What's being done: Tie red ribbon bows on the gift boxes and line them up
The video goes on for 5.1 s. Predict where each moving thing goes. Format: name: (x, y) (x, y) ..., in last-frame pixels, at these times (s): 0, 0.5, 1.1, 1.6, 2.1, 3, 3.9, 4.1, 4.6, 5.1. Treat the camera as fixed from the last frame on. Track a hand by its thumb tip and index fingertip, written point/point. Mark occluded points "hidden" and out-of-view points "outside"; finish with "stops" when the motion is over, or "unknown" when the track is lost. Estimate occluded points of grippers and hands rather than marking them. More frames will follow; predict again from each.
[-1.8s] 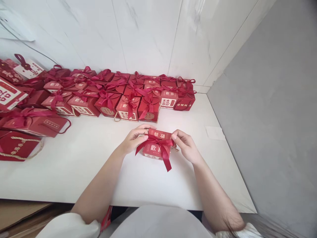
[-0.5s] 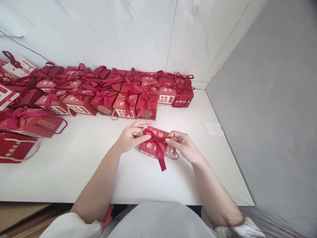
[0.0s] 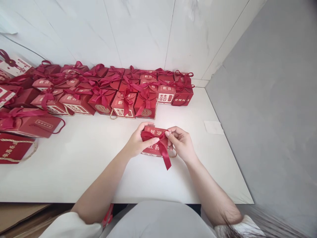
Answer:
left hand: (158, 139)/(153, 126) (159, 139)/(153, 129) (156, 137)/(150, 127) (156, 138)/(150, 127) (141, 136)/(142, 129) (148, 135)/(150, 131) (151, 137)/(149, 134) (151, 137)/(150, 134) (151, 136)/(150, 134) (150, 134)/(151, 133)
right hand: (166, 131)/(166, 135) (168, 129)/(171, 138) (166, 150)/(170, 157) (167, 154)/(177, 158) (169, 132)/(168, 135) (162, 130)/(155, 130) (151, 137)/(148, 136) (148, 138)/(146, 137) (149, 129)/(152, 133) (150, 136)/(152, 137)

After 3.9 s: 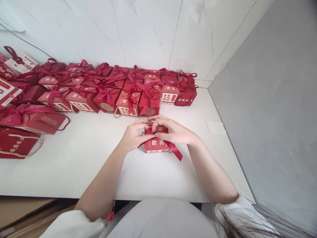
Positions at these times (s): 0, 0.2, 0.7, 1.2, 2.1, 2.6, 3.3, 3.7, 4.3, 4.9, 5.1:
left hand: (156, 135)/(154, 132) (156, 135)/(154, 132) (156, 133)/(155, 132) (155, 132)/(155, 131) (151, 131)/(143, 134) (150, 127)/(144, 130) (154, 130)/(154, 128) (157, 132)/(153, 133) stops
right hand: (156, 135)/(153, 134) (153, 136)/(151, 135) (154, 127)/(157, 131) (155, 134)/(156, 135) (157, 132)/(155, 134) (154, 131)/(152, 134) (158, 128)/(157, 131) (160, 129)/(160, 132) (161, 128)/(159, 130) (158, 127)/(157, 130) (158, 126)/(157, 130)

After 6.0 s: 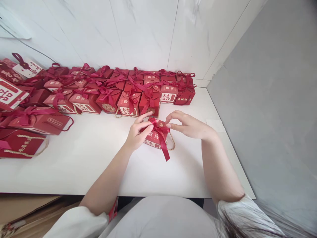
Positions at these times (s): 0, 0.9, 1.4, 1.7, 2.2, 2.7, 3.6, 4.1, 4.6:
red gift box with ribbon bow: (156, 134) (155, 129) (157, 129) (157, 129) (156, 128) (156, 128) (152, 131) stops
left hand: (153, 125)/(157, 126) (155, 126)/(153, 117) (152, 126)/(152, 118) (152, 126)/(151, 120) (152, 126)/(152, 118) (149, 121)/(151, 118) (147, 127)/(147, 123) (149, 135)/(146, 121) (147, 134)/(147, 128)
right hand: (167, 125)/(166, 126) (162, 123)/(166, 131) (164, 124)/(166, 132) (164, 124)/(168, 132) (165, 124)/(164, 131) (165, 120)/(159, 124) (161, 121)/(157, 125) (158, 121)/(159, 128) (161, 116)/(159, 119)

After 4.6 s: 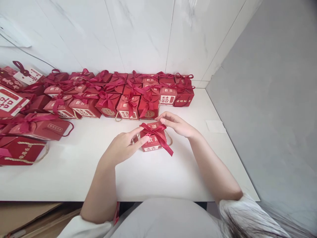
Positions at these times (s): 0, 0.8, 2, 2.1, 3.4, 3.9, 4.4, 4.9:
red gift box with ribbon bow: (153, 136) (154, 137) (159, 136) (158, 136) (159, 135) (156, 136) (155, 134) (150, 139)
left hand: (146, 138)/(147, 131) (146, 126)/(146, 122) (150, 124)/(151, 118) (149, 125)/(151, 119) (151, 126)/(152, 120) (148, 127)/(148, 121) (149, 127)/(152, 126) (146, 127)/(148, 121)
right hand: (160, 120)/(159, 122) (160, 126)/(159, 122) (167, 123)/(166, 119) (168, 123)/(165, 120) (167, 123)/(163, 122) (156, 137)/(160, 128) (149, 143)/(146, 143) (153, 154)/(154, 156)

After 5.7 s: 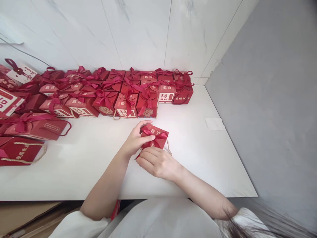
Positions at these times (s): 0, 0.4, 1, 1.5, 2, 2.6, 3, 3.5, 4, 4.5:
red gift box with ribbon bow: (154, 138) (154, 139) (155, 139) (157, 139) (159, 140) (157, 141) (159, 142) (170, 119) (165, 123) (157, 135)
left hand: (156, 136)/(153, 123) (157, 135)/(153, 122) (158, 133)/(153, 122) (159, 133)/(155, 124) (161, 136)/(156, 127) (148, 138)/(151, 125) (144, 155)/(154, 136) (151, 132)/(154, 117) (143, 124)/(146, 118) (149, 126)/(144, 124)
right hand: (142, 158)/(141, 165) (170, 137)/(162, 129) (164, 132)/(160, 130) (163, 130)/(160, 127) (161, 125)/(159, 126) (171, 144)/(165, 128) (169, 153)/(160, 132) (179, 125)/(180, 106) (176, 123)/(173, 111) (167, 133)/(164, 116)

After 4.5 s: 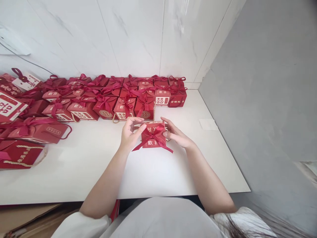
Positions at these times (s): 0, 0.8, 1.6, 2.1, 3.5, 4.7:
red gift box with ribbon bow: (154, 135) (160, 131) (157, 129) (158, 131) (145, 122) (164, 116)
left hand: (146, 126)/(141, 125) (151, 143)/(146, 115) (151, 148)/(146, 117) (150, 151)/(145, 118) (131, 118)/(143, 117) (153, 147)/(151, 122)
right hand: (163, 133)/(161, 118) (176, 137)/(171, 108) (167, 143)/(165, 112) (166, 148)/(165, 114) (162, 133)/(158, 122) (180, 121)/(163, 120)

